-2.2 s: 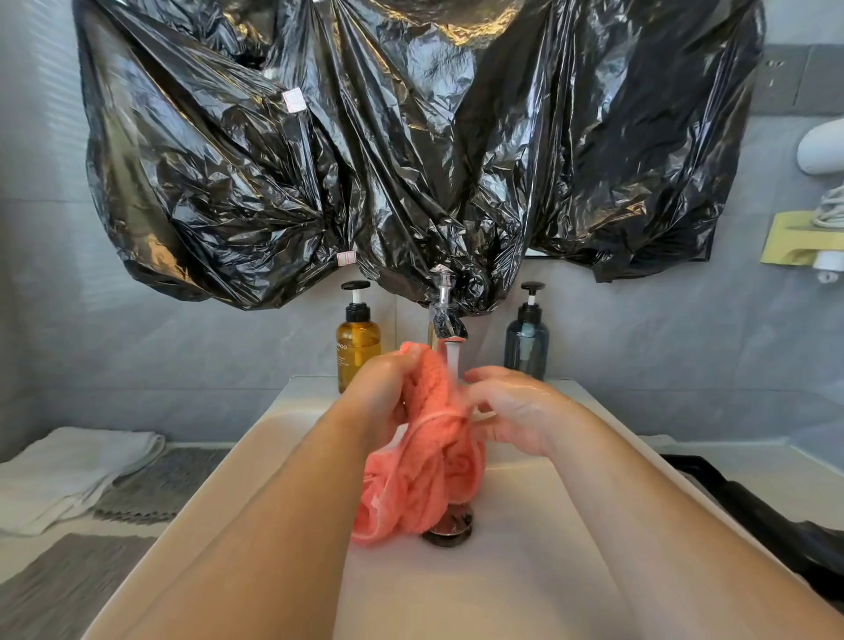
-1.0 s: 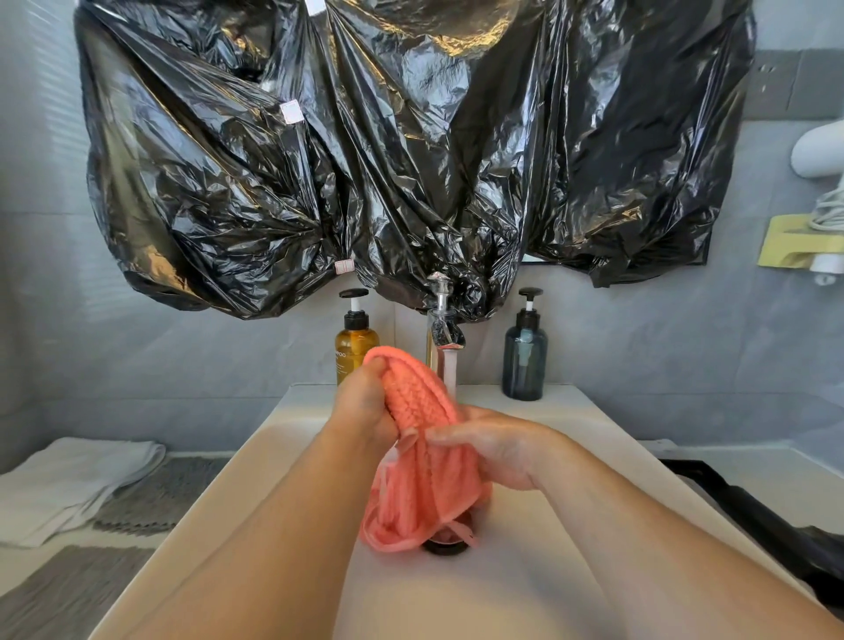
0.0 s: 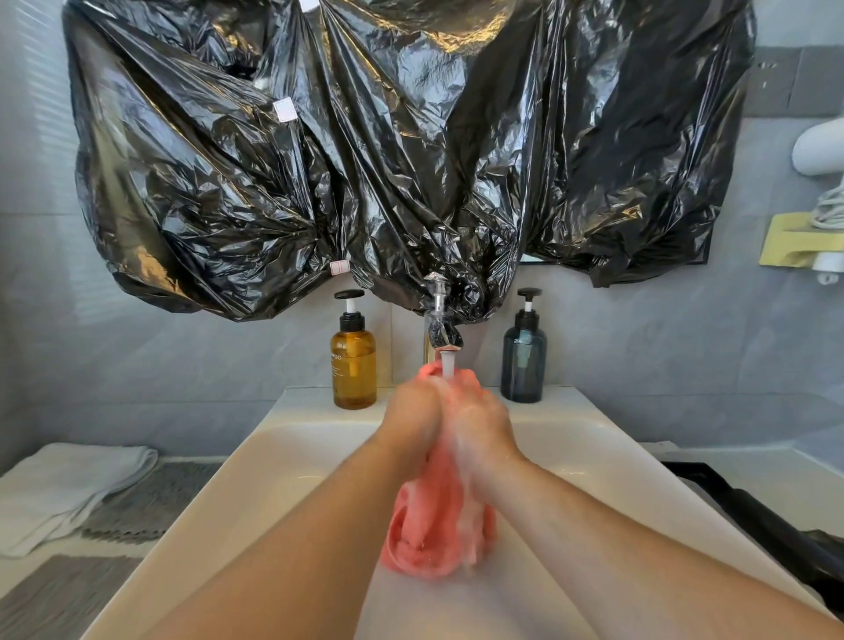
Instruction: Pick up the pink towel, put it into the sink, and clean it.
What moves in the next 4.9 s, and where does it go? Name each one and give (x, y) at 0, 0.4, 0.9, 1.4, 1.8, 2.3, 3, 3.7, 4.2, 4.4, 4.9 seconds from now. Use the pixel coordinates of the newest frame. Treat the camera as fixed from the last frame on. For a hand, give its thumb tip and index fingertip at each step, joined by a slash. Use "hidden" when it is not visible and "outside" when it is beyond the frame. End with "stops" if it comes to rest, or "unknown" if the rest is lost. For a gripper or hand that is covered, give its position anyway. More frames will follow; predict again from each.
pink towel: (438, 488) (455, 435) (431, 435) (452, 445) (423, 446) (454, 434) (429, 410) (464, 431) (438, 413) (425, 427) (462, 430)
left hand: (446, 378)/(458, 374) (490, 447)/(481, 436) (398, 377)/(419, 381) (448, 369)/(469, 395) (377, 358)/(401, 382) (472, 373)/(477, 407) (387, 379)/(399, 371) (459, 399)/(469, 415) (410, 349)/(415, 373) (405, 366)/(422, 380) (468, 391)/(470, 401)
right hand: (434, 381)/(444, 375) (499, 361)/(477, 357) (446, 367)/(421, 407) (489, 367)/(475, 384) (435, 378)/(419, 398) (507, 356)/(493, 361) (448, 360)/(423, 402) (475, 379)/(474, 385) (454, 377)/(448, 385) (443, 377)/(437, 389) (477, 385)/(481, 392)

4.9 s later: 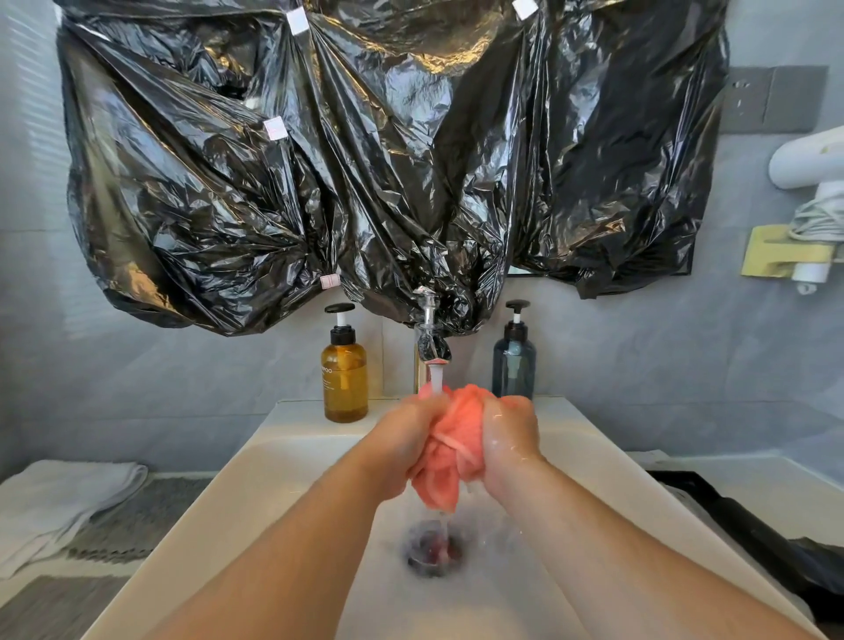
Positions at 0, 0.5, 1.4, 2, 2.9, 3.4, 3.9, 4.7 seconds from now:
pink towel: (451, 442) (411, 437) (421, 443) (456, 419) (441, 455) (440, 425) (420, 460) (422, 471)
left hand: (457, 403)/(459, 413) (409, 379)/(421, 390) (407, 381)/(411, 380) (445, 378)/(453, 390) (442, 379)/(458, 406) (423, 381)/(453, 402) (425, 395)/(434, 408) (423, 390)/(431, 403)
right hand: (466, 397)/(470, 404) (420, 393)/(416, 407) (416, 375)/(409, 401) (488, 377)/(477, 377) (464, 385)/(445, 399) (467, 369)/(454, 376) (436, 385)/(419, 412) (434, 395)/(428, 422)

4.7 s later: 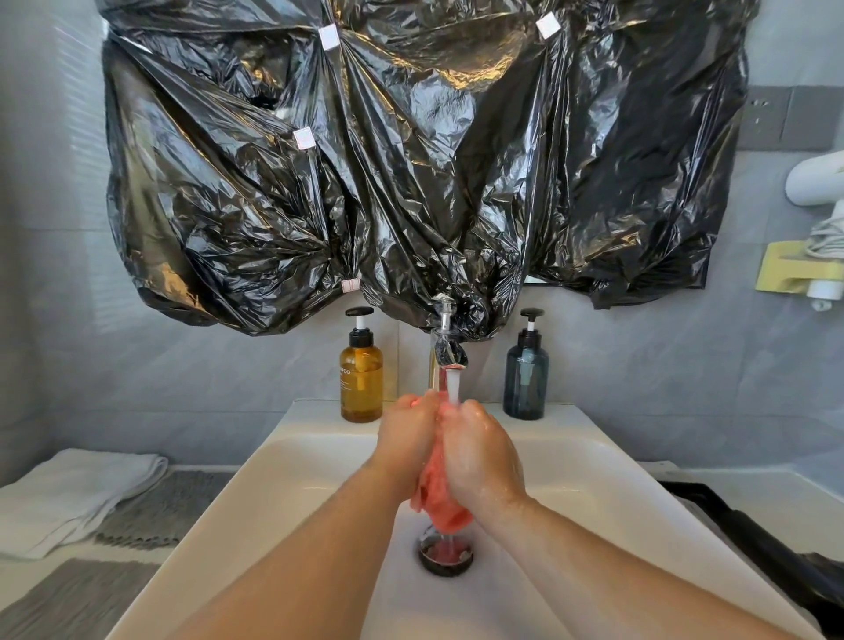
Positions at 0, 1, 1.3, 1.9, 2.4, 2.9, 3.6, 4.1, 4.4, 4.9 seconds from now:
pink towel: (437, 472) (457, 464) (482, 421) (433, 436) (468, 430) (450, 453) (442, 470) (439, 452) (439, 468) (428, 454)
left hand: (439, 394)/(446, 407) (457, 399)/(465, 410) (476, 420)/(485, 395) (435, 379)/(435, 389) (468, 400)/(461, 379) (443, 393)/(451, 412) (443, 396)/(449, 407) (439, 392)/(437, 390) (434, 388)/(445, 391) (427, 381)/(433, 391)
right hand: (451, 399)/(443, 425) (478, 400)/(464, 419) (514, 391)/(492, 393) (448, 385)/(439, 399) (480, 403)/(471, 399) (463, 392)/(450, 414) (461, 392)/(442, 417) (446, 398)/(432, 414) stops

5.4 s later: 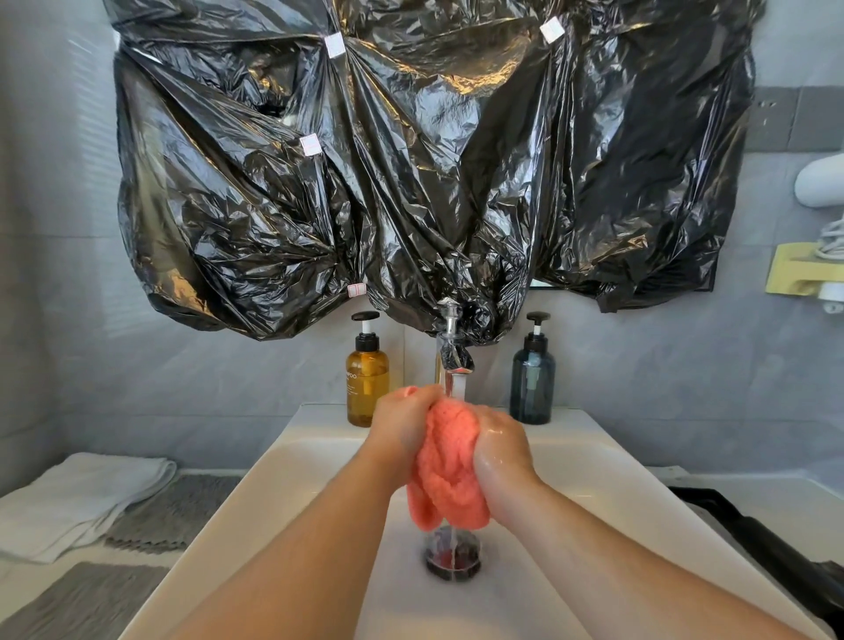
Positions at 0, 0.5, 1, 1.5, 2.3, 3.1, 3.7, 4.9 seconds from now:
pink towel: (448, 462) (453, 462) (446, 441) (447, 456) (451, 461) (453, 477) (460, 453) (456, 457)
left hand: (442, 395)/(441, 406) (468, 397)/(475, 404) (430, 384)/(429, 386) (447, 403)/(460, 414) (453, 398)/(467, 403) (441, 420)/(444, 430) (433, 417)/(433, 436) (450, 435)/(475, 425)
right hand: (469, 410)/(451, 418) (477, 391)/(458, 410) (465, 393)/(425, 412) (459, 393)/(449, 405) (475, 394)/(454, 411) (470, 412)/(470, 426) (493, 409)/(483, 426) (466, 416)/(459, 421)

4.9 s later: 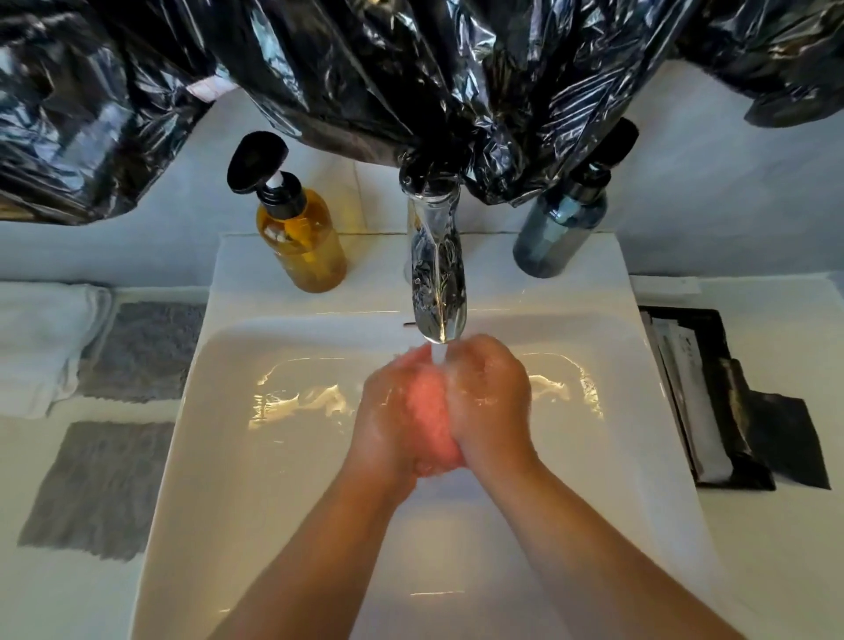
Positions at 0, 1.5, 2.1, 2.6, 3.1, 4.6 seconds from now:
pink towel: (429, 416) (430, 410) (428, 414) (426, 411) (425, 420) (416, 393)
left hand: (425, 358)/(458, 373) (392, 327)/(410, 346) (391, 364)/(416, 364) (379, 350)/(417, 363) (416, 383)/(443, 405) (420, 323)/(441, 358)
right hand: (448, 339)/(437, 354) (459, 369)/(448, 353) (426, 355)/(434, 355) (463, 398)/(460, 369) (447, 332)/(446, 352) (442, 328)/(438, 365)

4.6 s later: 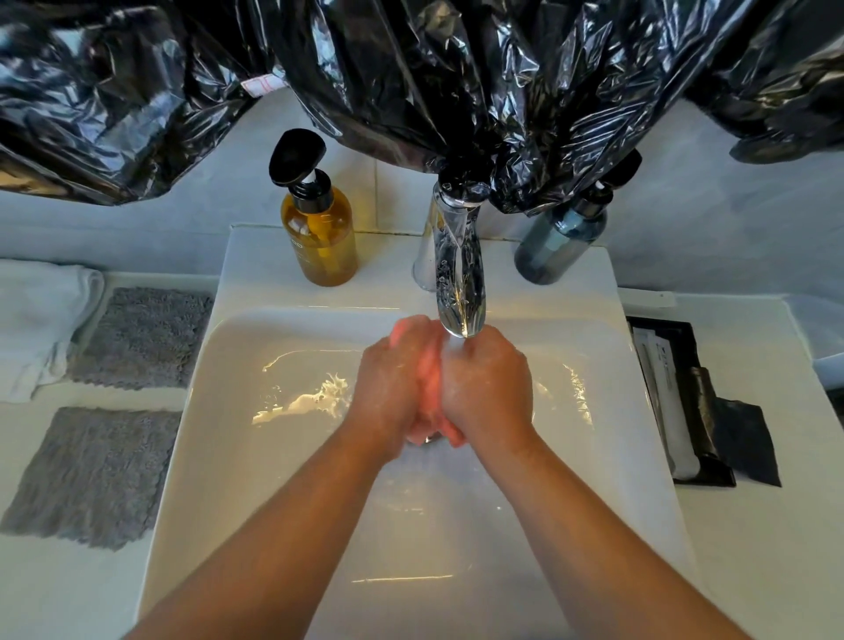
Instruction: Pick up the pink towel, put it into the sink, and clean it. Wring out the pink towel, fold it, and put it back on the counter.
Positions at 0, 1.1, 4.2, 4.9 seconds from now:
pink towel: (429, 385) (436, 395) (431, 401) (423, 476)
left hand: (436, 319)/(454, 353) (403, 347)/(434, 377) (406, 339)/(420, 353) (385, 373)/(414, 391)
right hand: (454, 326)/(449, 360) (456, 349)/(444, 370) (471, 326)/(457, 355) (431, 430)/(425, 421)

